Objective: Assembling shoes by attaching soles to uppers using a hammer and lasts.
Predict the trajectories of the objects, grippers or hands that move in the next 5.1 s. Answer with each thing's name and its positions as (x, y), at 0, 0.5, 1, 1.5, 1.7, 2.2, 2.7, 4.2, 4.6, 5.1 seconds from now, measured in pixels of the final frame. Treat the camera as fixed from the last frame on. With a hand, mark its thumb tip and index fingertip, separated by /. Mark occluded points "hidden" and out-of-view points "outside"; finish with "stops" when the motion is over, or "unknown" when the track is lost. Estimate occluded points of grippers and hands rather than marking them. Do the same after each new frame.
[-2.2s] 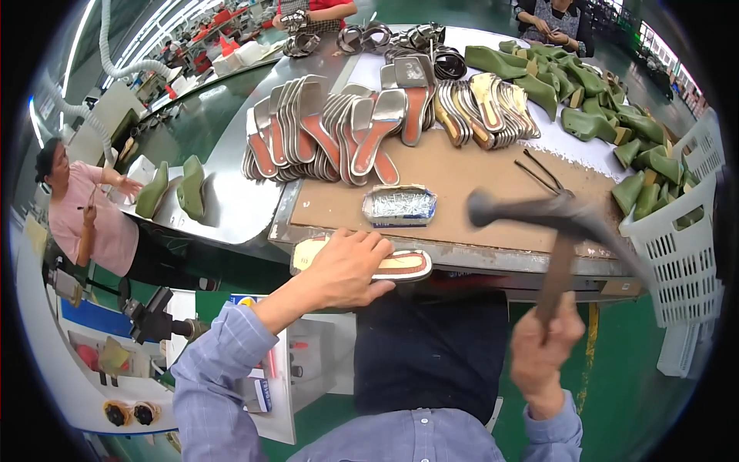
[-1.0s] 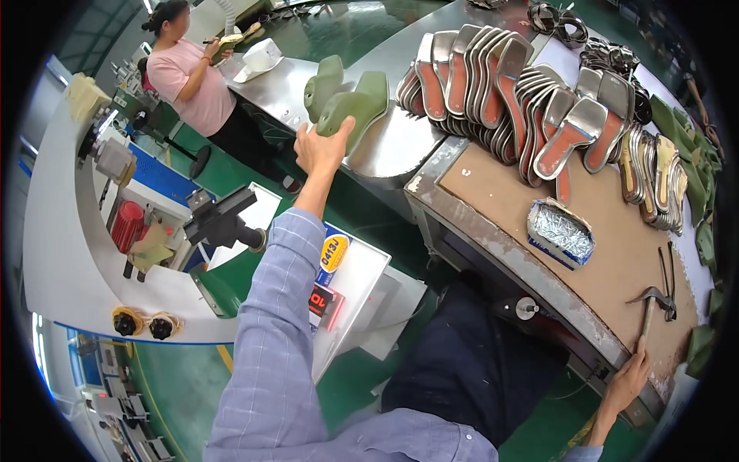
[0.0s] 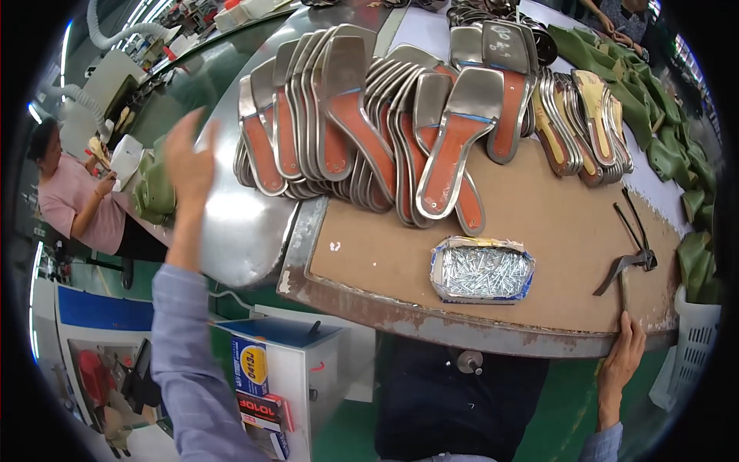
cobbler's hammer with wooden handle: (626, 286) (615, 294) (624, 309) stops
green shoe last: (665, 163) (665, 163) (665, 163) (665, 163) (665, 163) (661, 169) (667, 223) (405, 371) (396, 359) (416, 367)
green shoe last: (681, 255) (681, 255) (681, 255) (675, 225) (647, 195) stops
silver and orange insole with yellow underside: (350, 110) (391, 60) (372, 280) (375, 322) (419, 313) (421, 308) (423, 303) (401, 323) (389, 318) (399, 324)
left hand: (216, 126)/(199, 110) (368, 62)/(352, 39) (391, 286)/(409, 277) (408, 351)/(405, 317) (453, 343)/(452, 310) (397, 343)/(390, 319) (445, 334)/(452, 311) (308, 346)/(308, 306) (310, 322)/(307, 292) (480, 259)/(478, 248)
right hand: (622, 337)/(627, 314) (616, 329)/(619, 307) (653, 290)/(672, 278) (656, 226)/(657, 229) (689, 233)/(694, 242) (654, 150)/(655, 152) (664, 212)/(670, 213) (469, 391)/(482, 377) (447, 374)/(452, 358) unknown

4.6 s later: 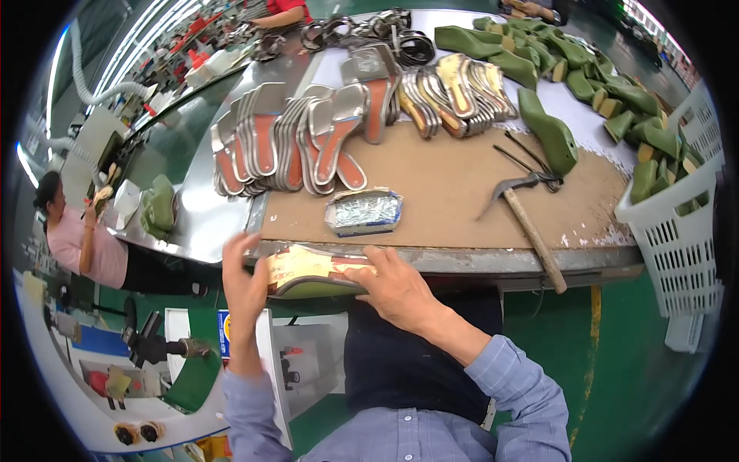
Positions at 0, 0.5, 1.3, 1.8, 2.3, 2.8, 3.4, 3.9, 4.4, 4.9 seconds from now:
cobbler's hammer with wooden handle: (524, 222) (524, 222) (535, 212) (414, 269) (472, 263) (476, 220) (452, 251) (499, 225) stops
green shoe last: (321, 286) (331, 288) (350, 290) (346, 289) (348, 288) (336, 291) (346, 286) (203, 189) (200, 200) (200, 200)
green shoe last: (547, 132) (547, 132) (547, 132) (547, 132) (547, 132) (547, 132) (547, 132) (547, 132) (561, 129) (631, 195)
silver and orange insole with yellow underside: (321, 267) (326, 269) (334, 273) (332, 272) (341, 270) (332, 275) (341, 270) hidden hidden hidden
left hand: (258, 257)/(254, 235) (378, 212)/(378, 207) (368, 268)/(364, 263) (370, 273)/(367, 264) (363, 293)/(352, 255) (361, 294)/(343, 258) (369, 290)/(351, 249) (188, 204)/(182, 200) (220, 174)/(208, 167) (381, 115)/(375, 108)

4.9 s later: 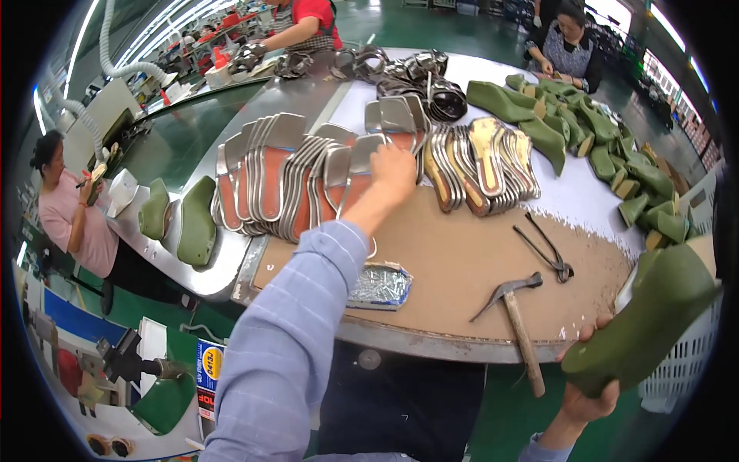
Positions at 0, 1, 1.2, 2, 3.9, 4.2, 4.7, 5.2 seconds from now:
cobbler's hammer with wooden handle: (518, 326) (518, 326) (518, 326) (518, 326) (466, 363) (421, 366) (563, 366) (502, 382)
green shoe last: (641, 318) (544, 362) (350, 292) (317, 366) (339, 367) (337, 369) (330, 361) (336, 363)
silver and orange insole with yellow underside: (400, 136) (407, 195) (397, 317) (315, 352) (324, 349) (325, 346) (330, 347) (335, 347)
left hand: (402, 170)/(398, 160) (435, 213)/(419, 174) (311, 262)/(386, 256) (375, 292)/(387, 277) (366, 352)/(367, 345) (373, 359)/(361, 347) (350, 372)/(352, 336) (355, 371)/(352, 340)
right hand: (616, 382)/(616, 314) (516, 392)/(530, 339) (348, 408)/(392, 319) (367, 370)/(352, 358) (469, 422)/(478, 399) (450, 416)/(442, 393) (492, 437)/(536, 417) (467, 433)/(471, 410)

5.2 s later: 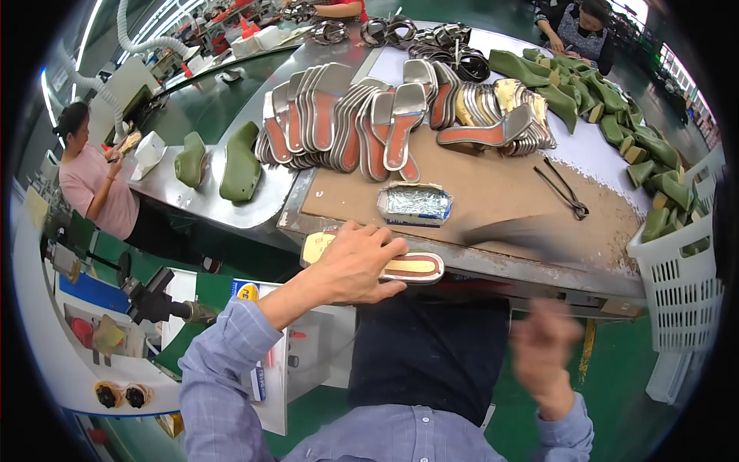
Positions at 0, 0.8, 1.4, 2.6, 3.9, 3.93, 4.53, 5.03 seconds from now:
cobbler's hammer with wooden handle: (537, 271) (550, 227) stops
green shoe last: (240, 163) (237, 156) (200, 161) (202, 154) stops
green shoe last: (379, 278) (369, 259) (364, 234) (216, 164) stops
green shoe last: (560, 104) (560, 104) (560, 104) (560, 104) (411, 237) (408, 238) (356, 275) (363, 270)
silver and orange insole with yellow underside: (379, 261) (370, 266) (331, 198) hidden hidden hidden hidden hidden
silver and orange insole with yellow underside: (324, 109) (324, 109) (324, 109) (227, 74) (446, 171) (435, 169) (358, 238) (380, 241)
left hand: (398, 284)/(396, 252) (270, 182)/(241, 163) (195, 159)/(176, 156) (206, 99)/(201, 96) (398, 196)/(447, 196) (380, 198)/(431, 189) (303, 236)/(289, 211) (418, 210)/(421, 205)
right hand: (513, 326)/(515, 297) (481, 282)/(484, 244) (388, 265)/(391, 220) (560, 221)/(562, 211) (451, 195)/(488, 148) (435, 239)/(479, 176) (402, 283)/(396, 249) (404, 278)/(398, 246)

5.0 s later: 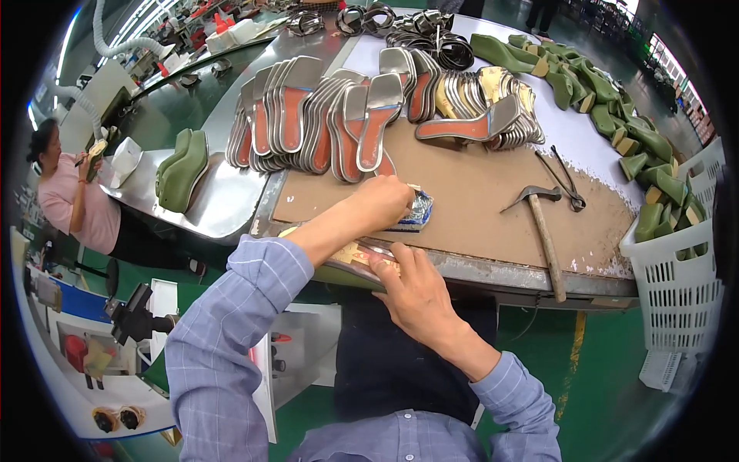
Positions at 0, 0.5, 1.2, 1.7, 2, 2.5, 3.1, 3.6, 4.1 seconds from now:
cobbler's hammer with wooden handle: (543, 233) (543, 233) (543, 233) (545, 224) (550, 229) (462, 279) (492, 267) (610, 199) (441, 268)
green shoe last: (344, 276) (342, 275) (339, 275) (365, 285) (367, 287) (363, 285) (361, 283) (354, 285) (361, 282)
left hand: (400, 212)/(403, 207) (399, 201)/(408, 196) (400, 208)/(400, 201) (385, 261)/(382, 257) (386, 267)/(390, 262) (389, 264)/(383, 259) (374, 289)/(368, 248) (374, 287)/(362, 251) (373, 285)/(361, 246)
right hand: (384, 290)/(376, 259) (384, 289)/(376, 258) (385, 289)/(378, 256) (555, 261)/(555, 237) (551, 286)/(555, 259) (490, 334)/(491, 299) (516, 325)/(526, 290) (589, 307)/(600, 265) (483, 312)/(476, 286)

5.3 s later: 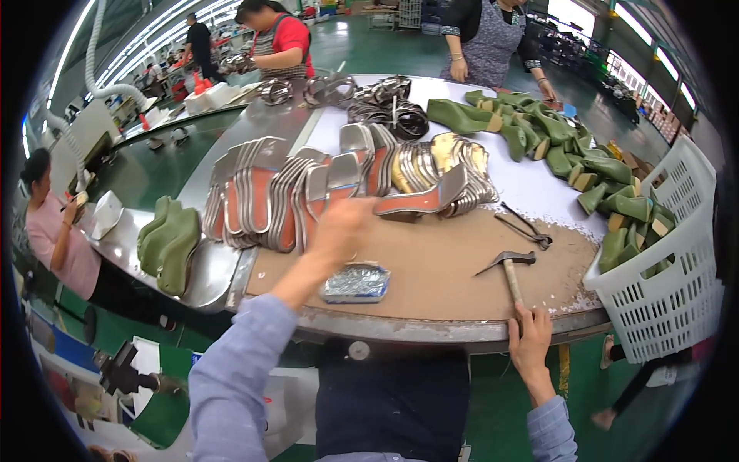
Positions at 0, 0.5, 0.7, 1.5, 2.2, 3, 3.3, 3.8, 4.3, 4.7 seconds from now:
cobbler's hammer with wooden handle: (513, 285) (516, 291) (516, 291) (516, 291) (516, 291) (516, 291) (516, 291) (516, 291) (523, 290) (462, 332)
green shoe last: (592, 198) (592, 198) (592, 195) (423, 263) (308, 346) (321, 344) (318, 347) (325, 355) (330, 355) (332, 356)
silver and orange insole with yellow underside: (423, 201) (411, 149) (334, 170) (442, 216) (302, 331) (316, 338) stops
left hand: (370, 220)/(375, 198) (361, 153)/(388, 169) (279, 188)/(315, 194) (456, 273)/(407, 198) (246, 308)/(244, 284) (361, 268)/(363, 263) (351, 263)/(352, 257) (346, 329)/(348, 321) (355, 335)/(353, 332) (355, 339)/(356, 332)
right hand: (515, 322)/(521, 305) (549, 233)/(564, 224) (573, 211)/(588, 199) (550, 235)/(496, 220) (360, 359)/(354, 334) (353, 360)/(344, 340) (352, 361)/(344, 341) (408, 342)/(413, 315) (524, 326)/(527, 301) (476, 387)/(479, 355)

